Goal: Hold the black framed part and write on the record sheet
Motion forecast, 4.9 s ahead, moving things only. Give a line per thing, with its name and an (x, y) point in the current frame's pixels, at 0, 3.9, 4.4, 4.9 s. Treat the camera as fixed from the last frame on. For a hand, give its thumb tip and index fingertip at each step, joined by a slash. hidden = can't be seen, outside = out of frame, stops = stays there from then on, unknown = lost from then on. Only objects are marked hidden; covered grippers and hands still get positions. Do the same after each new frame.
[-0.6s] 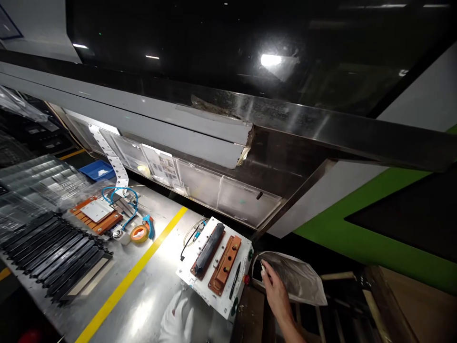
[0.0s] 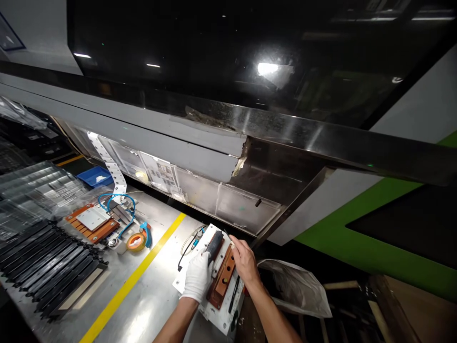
black pen: (233, 294) hidden outside hidden
right hand: (235, 245)/(229, 235) (249, 301)/(251, 285) outside unknown

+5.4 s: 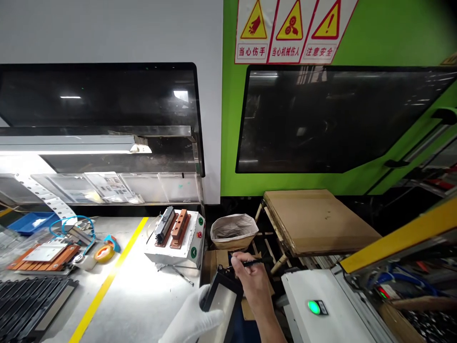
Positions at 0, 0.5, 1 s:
black framed part: (220, 305) (211, 302) (212, 283)
black pen: (251, 262) (279, 284) (279, 342)
left hand: (223, 309)/(224, 295) (212, 277)/(213, 271) (207, 264)/(205, 253)
right hand: (234, 258)/(233, 263) (260, 272)/(255, 272) (256, 320)/(253, 332)

